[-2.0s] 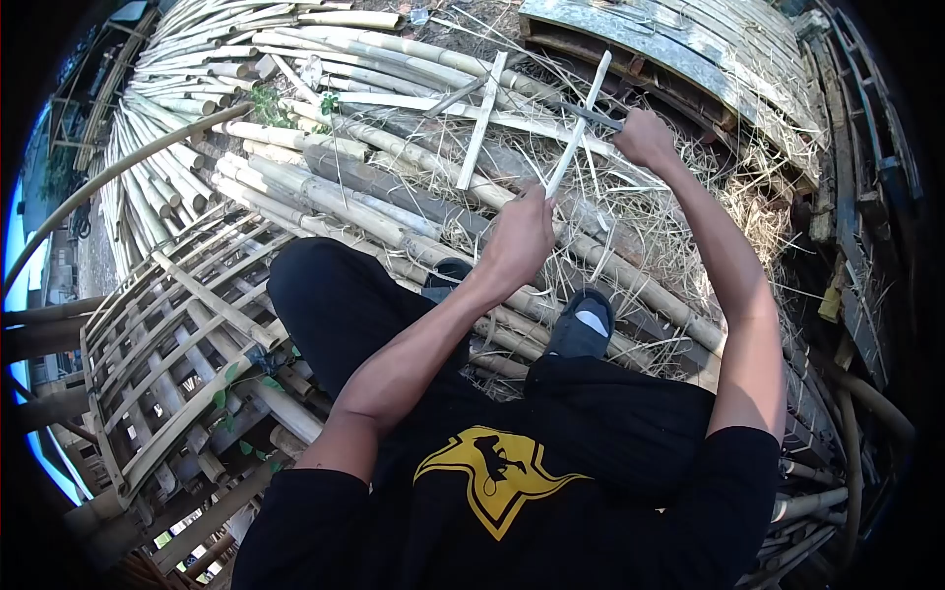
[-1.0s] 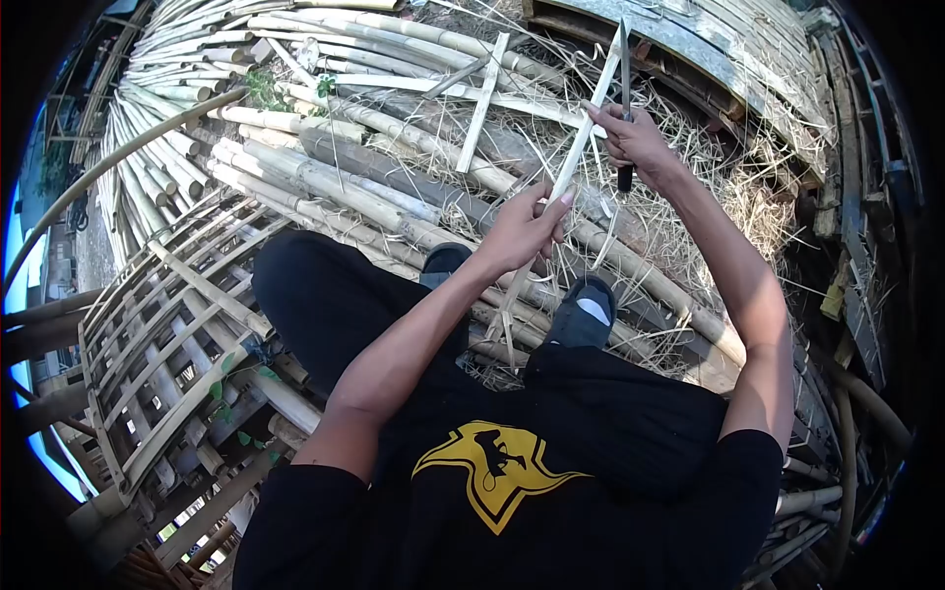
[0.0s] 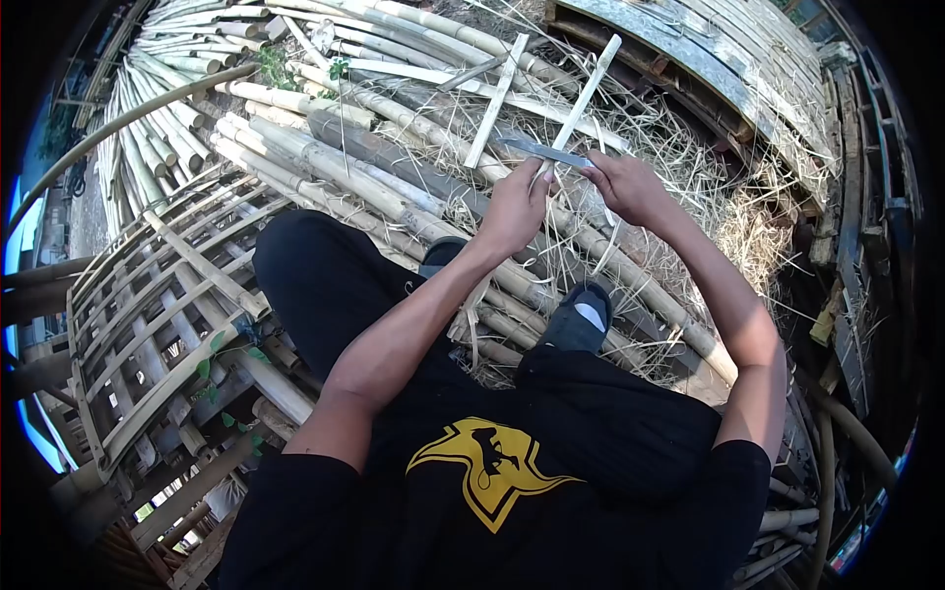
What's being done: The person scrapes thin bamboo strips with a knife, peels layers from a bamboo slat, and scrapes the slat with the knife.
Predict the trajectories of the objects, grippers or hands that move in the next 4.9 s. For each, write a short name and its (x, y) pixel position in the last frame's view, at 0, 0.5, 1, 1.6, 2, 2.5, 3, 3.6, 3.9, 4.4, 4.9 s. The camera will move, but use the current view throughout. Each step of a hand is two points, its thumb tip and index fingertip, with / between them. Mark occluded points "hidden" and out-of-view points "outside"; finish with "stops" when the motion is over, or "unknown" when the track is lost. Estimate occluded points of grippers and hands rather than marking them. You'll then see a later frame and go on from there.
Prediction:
black-handled knife: (570, 159) (623, 120) (570, 172) (644, 106) (574, 148) (575, 159) (636, 129) (664, 100) (580, 161) (610, 137) (622, 118)
long bamboo slat: (543, 171) (548, 188) (543, 180) (555, 192) (532, 178) (533, 187) (545, 204) (569, 188) (541, 190) (541, 205) (540, 200)
left hand: (548, 175)/(547, 173) (557, 190)/(549, 191) (547, 185)/(545, 188) (565, 185)/(564, 185) (541, 158)/(552, 178) (544, 162)/(553, 182) (559, 186)/(560, 208) (581, 176)/(578, 200) (549, 174)/(554, 196) (553, 183)/(555, 205) (556, 179)/(553, 203)
right hand: (586, 168)/(599, 172) (633, 139)/(644, 167) (585, 180)/(600, 182) (658, 119)/(677, 135) (591, 162)/(606, 175) (588, 168)/(603, 166) (649, 137)/(657, 168) (673, 112)/(686, 119) (595, 174)/(612, 176) (613, 141)/(613, 175) (626, 119)/(633, 149)

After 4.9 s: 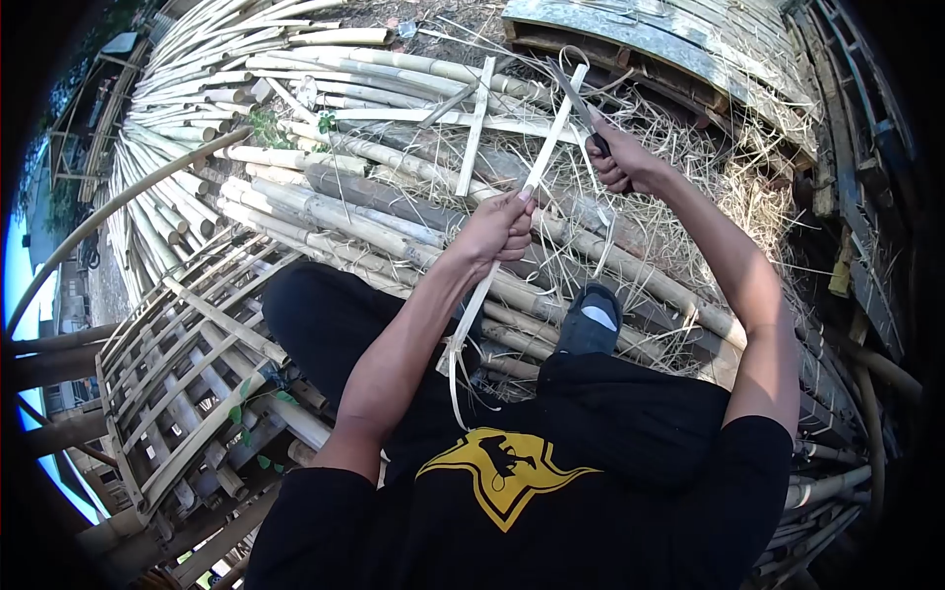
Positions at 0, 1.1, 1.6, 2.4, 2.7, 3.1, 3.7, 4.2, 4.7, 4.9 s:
black-handled knife: (586, 118) (585, 112) (614, 97) (555, 142) (777, 92) (695, 112) (753, 82) (539, 192) (709, 108) (612, 106)
long bamboo slat: (517, 214) (513, 214) (512, 207) (499, 213) (483, 226) (497, 216) (495, 215) (509, 204) (506, 210) (521, 210)
left hand: (528, 191)/(529, 214) (524, 196)/(524, 216) (523, 190)/(523, 210) (513, 196)/(514, 218) (498, 211)/(496, 234) (509, 206)/(509, 225) (498, 210)/(495, 223) (514, 209)/(508, 223) (509, 210)/(507, 226) (526, 206)/(533, 227)
right hand: (590, 118)/(605, 146) (593, 116)/(608, 150) (624, 104)/(638, 106) (570, 152)/(583, 149) (746, 100)/(752, 109) (694, 123)/(694, 130) (749, 91)/(749, 106) (563, 200)/(578, 193) (709, 115)/(706, 138) (593, 124)/(608, 146)

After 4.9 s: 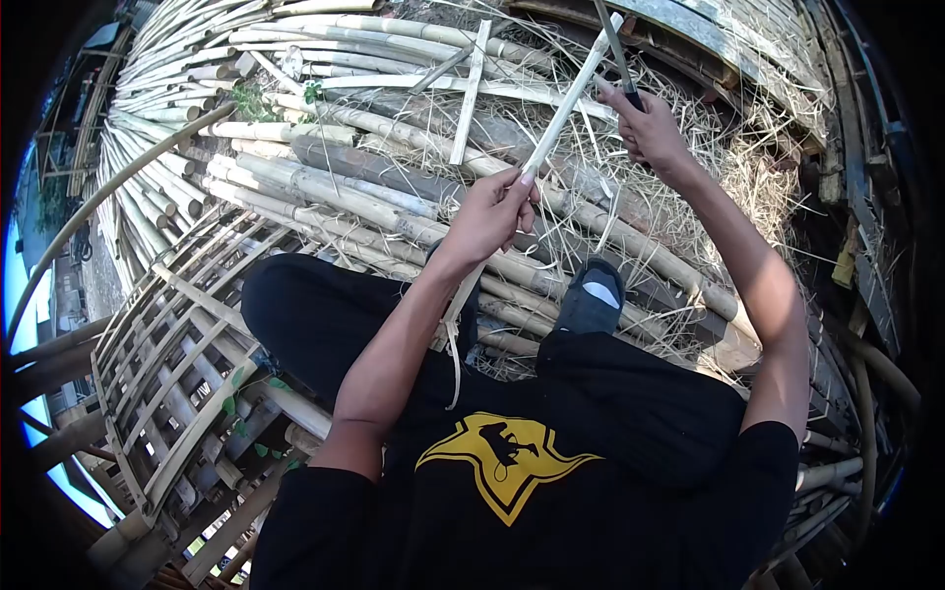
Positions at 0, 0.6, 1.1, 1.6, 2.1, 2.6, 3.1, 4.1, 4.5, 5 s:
black-handled knife: (625, 74) (727, 44) (755, 42) (568, 58) (616, 138) (557, 178) (538, 177) (579, 188) (562, 196) (580, 176)
long bamboo slat: (523, 183) (612, 115) (627, 109) (562, 126) (455, 112) (490, 142) (515, 141) (498, 162) stops
left hand: (529, 179)/(536, 201) (531, 212)/(515, 184) (533, 206)/(515, 177) (597, 179)/(565, 114) (483, 109)/(489, 102) (508, 136)/(511, 123) (512, 92)/(488, 68) (437, 133)/(469, 148) stops
right hand: (604, 93)/(618, 117) (692, 45)/(685, 55) (722, 43)/(718, 56) (554, 96)/(555, 84) (610, 170)/(611, 176) (545, 203)/(555, 179) (535, 185)/(539, 176) (575, 206)/(580, 201) (561, 222)/(571, 221) (579, 197)/(577, 209)

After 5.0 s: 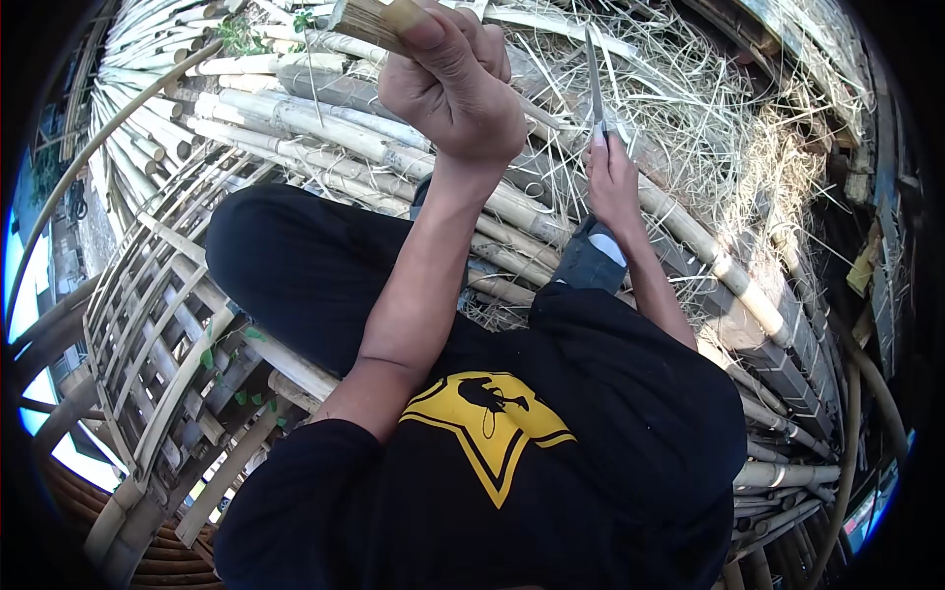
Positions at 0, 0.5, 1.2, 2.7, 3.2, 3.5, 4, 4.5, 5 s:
black-handled knife: (598, 115) (570, 142) (641, 86) (558, 137) (601, 79) (708, 131) (560, 139) (552, 121) (553, 142)
long bamboo slat: (480, 77) (476, 77) (480, 82) (478, 76) (466, 76) (449, 74) (448, 74) (450, 67) (429, 72)
left hand: (400, 36)/(461, 61) (401, 24)/(463, 61) (390, 29)/(446, 58) (424, 28)/(463, 64) (384, 32)/(438, 53) (352, 50)/(423, 66) (350, 44)/(414, 59) (352, 27)/(417, 48) (333, 37)/(410, 60)
right hand: (595, 139)/(590, 152) (576, 152)/(571, 170) (611, 121)/(621, 91) (552, 158)/(559, 172) (598, 104)/(605, 108) (623, 142)/(640, 119) (567, 148)/(563, 161) (564, 138)/(556, 156) (555, 159)/(565, 166)

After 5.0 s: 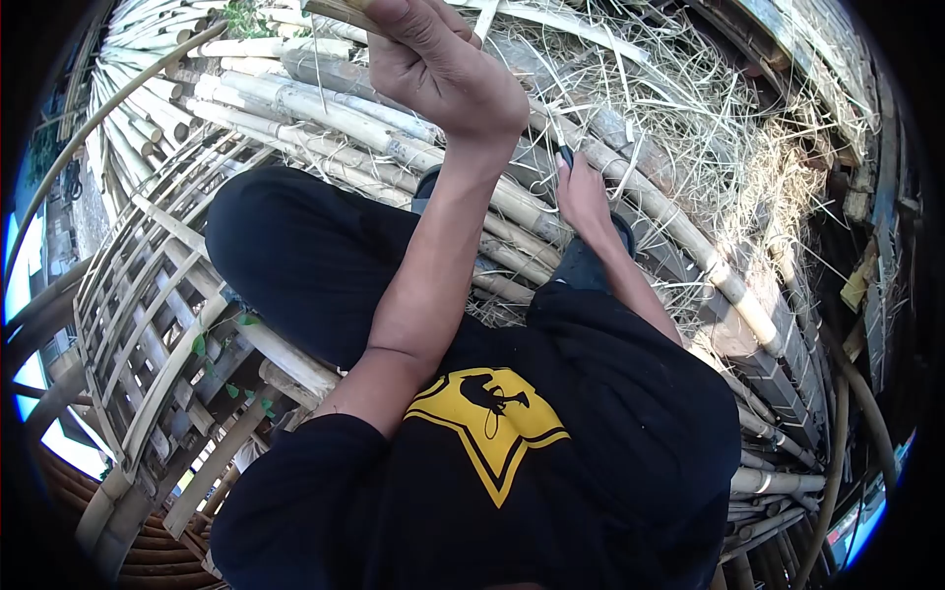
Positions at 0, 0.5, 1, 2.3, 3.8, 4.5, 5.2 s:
black-handled knife: (561, 142) (576, 115) (631, 50) (562, 142) (559, 144) (565, 138) (568, 123)
long bamboo slat: (465, 62) (464, 35) (465, 24) (447, 62) (411, 37) (478, 60) (467, 61)
left hand: (371, 13)/(441, 48) outside/(498, 36) outside/(496, 38) (313, 2)/(389, 37) outside/(455, 41) (256, 14)/outside outside/(397, 27)
right hand: (563, 159)/(572, 166) (578, 137)/(585, 147) (632, 77)/(614, 87) (573, 151)/(573, 174) (567, 164)/(580, 168) (568, 153)/(577, 167) (572, 138)/(568, 157)

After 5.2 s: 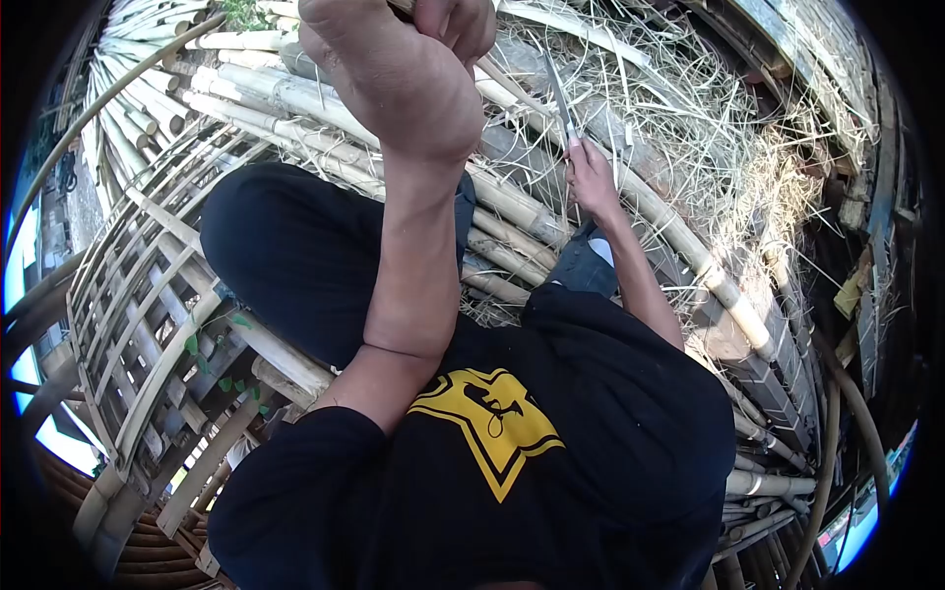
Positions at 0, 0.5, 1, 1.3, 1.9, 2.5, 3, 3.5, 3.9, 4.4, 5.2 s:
black-handled knife: (569, 125) (571, 110) (635, 110) (620, 115) (640, 137) (584, 147) (544, 143) (565, 99) (524, 165) (577, 93) (585, 100)
long bamboo slat: (484, 65) (518, 90) (510, 71) (502, 65) (484, 64) (467, 64) (424, 57) (458, 63) (450, 80) (438, 68) (463, 77)
left hand: outside/(412, 25) outside/(444, 37) outside/(425, 48) outside/(414, 50) unknown
right hand: (572, 141)/(567, 159) (579, 134)/(574, 144) (634, 133)/(619, 140) (621, 138)/(607, 144) (638, 158)/(618, 160) (582, 176)/(577, 183) (547, 166)/(544, 161) (564, 131)/(570, 129) (529, 188)/(543, 188) (565, 126)/(567, 129) (564, 129)/(573, 133)

